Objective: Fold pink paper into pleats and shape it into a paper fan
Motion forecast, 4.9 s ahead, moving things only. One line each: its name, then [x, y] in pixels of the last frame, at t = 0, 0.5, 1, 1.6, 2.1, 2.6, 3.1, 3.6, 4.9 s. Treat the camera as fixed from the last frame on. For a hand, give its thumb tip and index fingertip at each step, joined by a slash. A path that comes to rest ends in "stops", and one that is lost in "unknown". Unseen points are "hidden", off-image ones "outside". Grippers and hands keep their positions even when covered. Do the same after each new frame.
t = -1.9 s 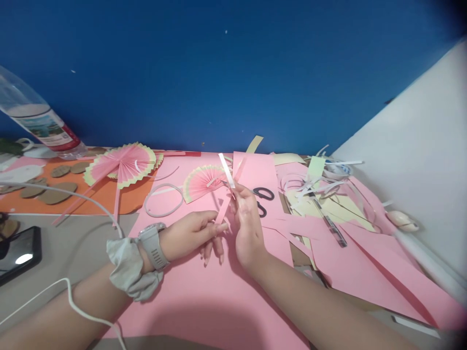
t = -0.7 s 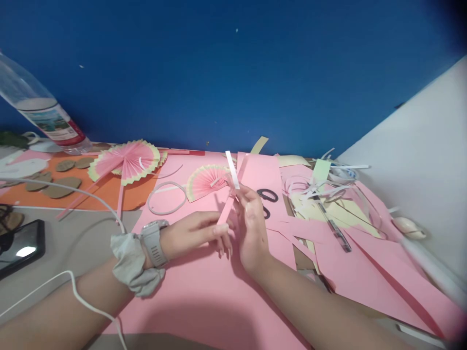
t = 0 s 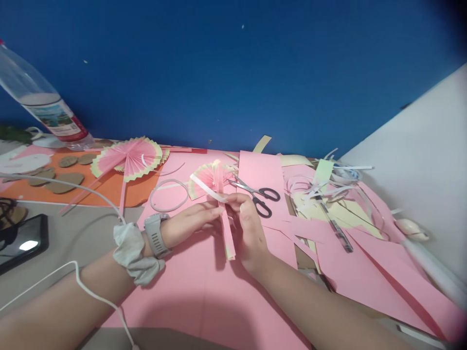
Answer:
pleated pink paper with yellow edge: [223, 208] [213, 193] [200, 189] [204, 187] [199, 188] [199, 189] [201, 190] [197, 190] [194, 190]
white double-sided tape strip: [207, 189] [209, 195] [202, 222] [213, 198] [214, 193] stops
left hand: [225, 209]/[231, 222] [223, 201]/[223, 205] [213, 190]/[219, 195] [198, 178]/[213, 178] [196, 180]/[214, 182] [198, 181]/[215, 184] [203, 182]/[217, 186] [200, 182]/[214, 185] [201, 182]/[214, 185]
right hand: [242, 205]/[226, 202] [237, 203]/[231, 203] [221, 223]/[221, 227] [233, 200]/[230, 204] [235, 195]/[235, 202] stops

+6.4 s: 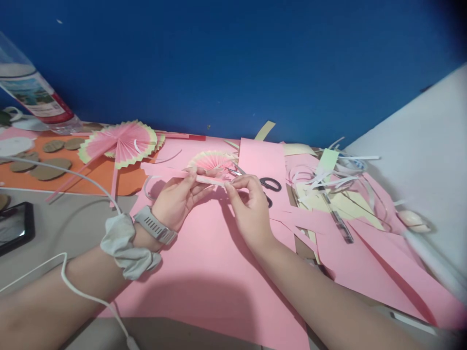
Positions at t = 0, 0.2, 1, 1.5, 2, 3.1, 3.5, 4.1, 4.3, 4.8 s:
right hand: [230, 185]/[233, 191] [229, 185]/[233, 190] [229, 184]/[232, 191] [229, 184]/[234, 191] [228, 184]/[235, 191] [254, 176]/[230, 183] [218, 190]/[217, 187] [225, 186]/[219, 181] [227, 187]/[226, 183] [224, 192]/[225, 185]

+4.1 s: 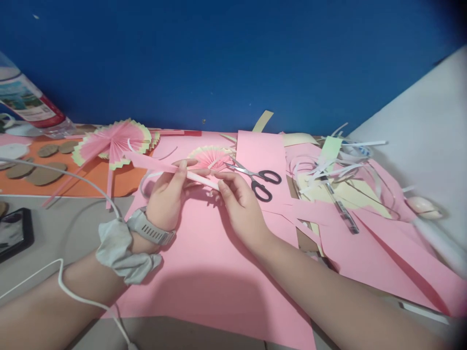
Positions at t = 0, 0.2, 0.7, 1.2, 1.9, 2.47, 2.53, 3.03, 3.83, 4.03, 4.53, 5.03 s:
pleated pink paper with yellow edge: [182, 172] [182, 168] [181, 170] [182, 168] [181, 168] [180, 171] [182, 170] [185, 167] [185, 169] [182, 173] [181, 170] [200, 175]
white double-sided tape strip: [204, 180] [203, 177] [201, 179] [205, 181] [202, 180] [201, 182] [202, 181] [198, 180] [200, 185] [199, 188] [197, 184] [194, 204]
left hand: [189, 162]/[198, 163] [213, 177]/[209, 173] [211, 179]/[207, 188] [203, 170]/[206, 185] [192, 165]/[211, 165] [188, 165]/[213, 173] [190, 165]/[212, 174] [214, 180]/[207, 192] [194, 168]/[201, 186] [196, 169]/[199, 188] [186, 166]/[194, 183] [206, 173]/[205, 189]
right hand: [222, 181]/[215, 177] [223, 183]/[222, 178] [220, 187]/[221, 180] [220, 188]/[221, 178] [218, 189]/[220, 178] [219, 189]/[221, 179] [220, 188]/[222, 179] [210, 190]/[210, 206] [205, 194]/[209, 209] [205, 194]/[209, 210] [208, 190]/[195, 197] [194, 216]/[195, 228]

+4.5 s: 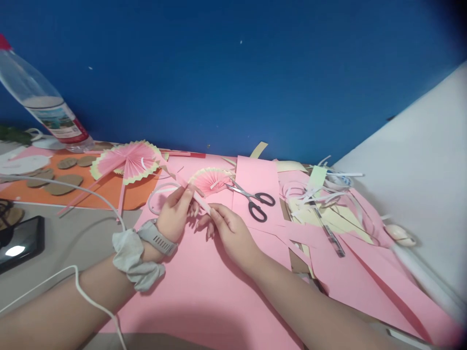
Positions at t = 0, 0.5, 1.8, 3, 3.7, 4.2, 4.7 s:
pleated pink paper with yellow edge: [189, 189] [206, 194] [241, 193] [216, 201] [224, 198] [221, 201] [218, 203]
white double-sided tape strip: [202, 202] [199, 220] [225, 200] hidden hidden hidden hidden
left hand: [194, 185]/[199, 201] [211, 193]/[209, 206] [214, 205]/[211, 220] [212, 218]/[208, 227] [214, 218]/[214, 226] stops
right hand: [212, 208]/[199, 214] [198, 231]/[199, 243] [228, 202]/[237, 208] [220, 222]/[213, 219] [220, 215]/[221, 222] stops

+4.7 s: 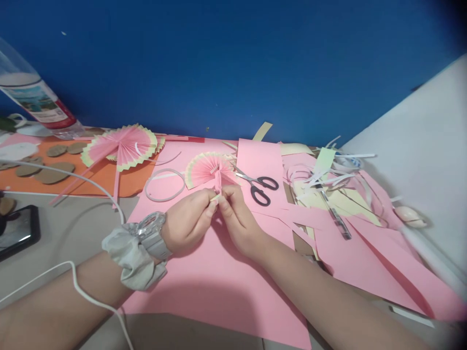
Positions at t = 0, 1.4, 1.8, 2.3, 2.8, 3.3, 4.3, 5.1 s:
pleated pink paper with yellow edge: [218, 187] [214, 186] [215, 185] [214, 186] [214, 184] [212, 184] [214, 161] [238, 173]
white double-sided tape strip: hidden hidden hidden hidden hidden hidden [243, 172] [233, 168]
left hand: [216, 202]/[217, 211] [214, 205]/[217, 210] [215, 204]/[217, 208] [214, 203]/[216, 209] [213, 204]/[214, 211] [213, 205]/[212, 210] [179, 166]/[182, 178] [202, 177]/[196, 191]
right hand: [223, 199]/[220, 206] [222, 203]/[216, 205] [222, 202]/[217, 204] [220, 202]/[216, 206] [220, 206]/[217, 209] [220, 207]/[221, 219] [251, 179]/[248, 189] [239, 173]/[241, 176]

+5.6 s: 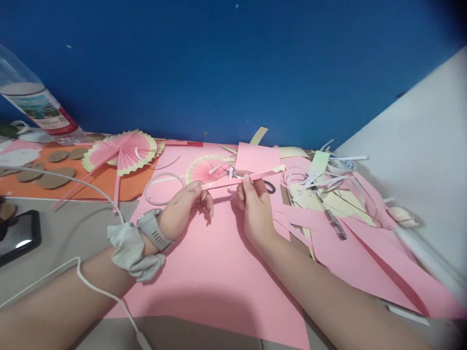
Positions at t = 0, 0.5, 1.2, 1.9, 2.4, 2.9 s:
pleated pink paper with yellow edge: [241, 180] [243, 178] [235, 187] [210, 199] [202, 196] [196, 211]
left hand: [204, 186]/[201, 200] [202, 186]/[198, 198] [207, 181]/[207, 191] [195, 172]/[193, 188] [187, 166]/[186, 180] [183, 165]/[186, 177]
right hand: [244, 175]/[241, 177] [243, 183]/[231, 185] [239, 180]/[241, 191] [217, 206]/[206, 190] [210, 221]/[224, 189] [200, 242]/[198, 209]

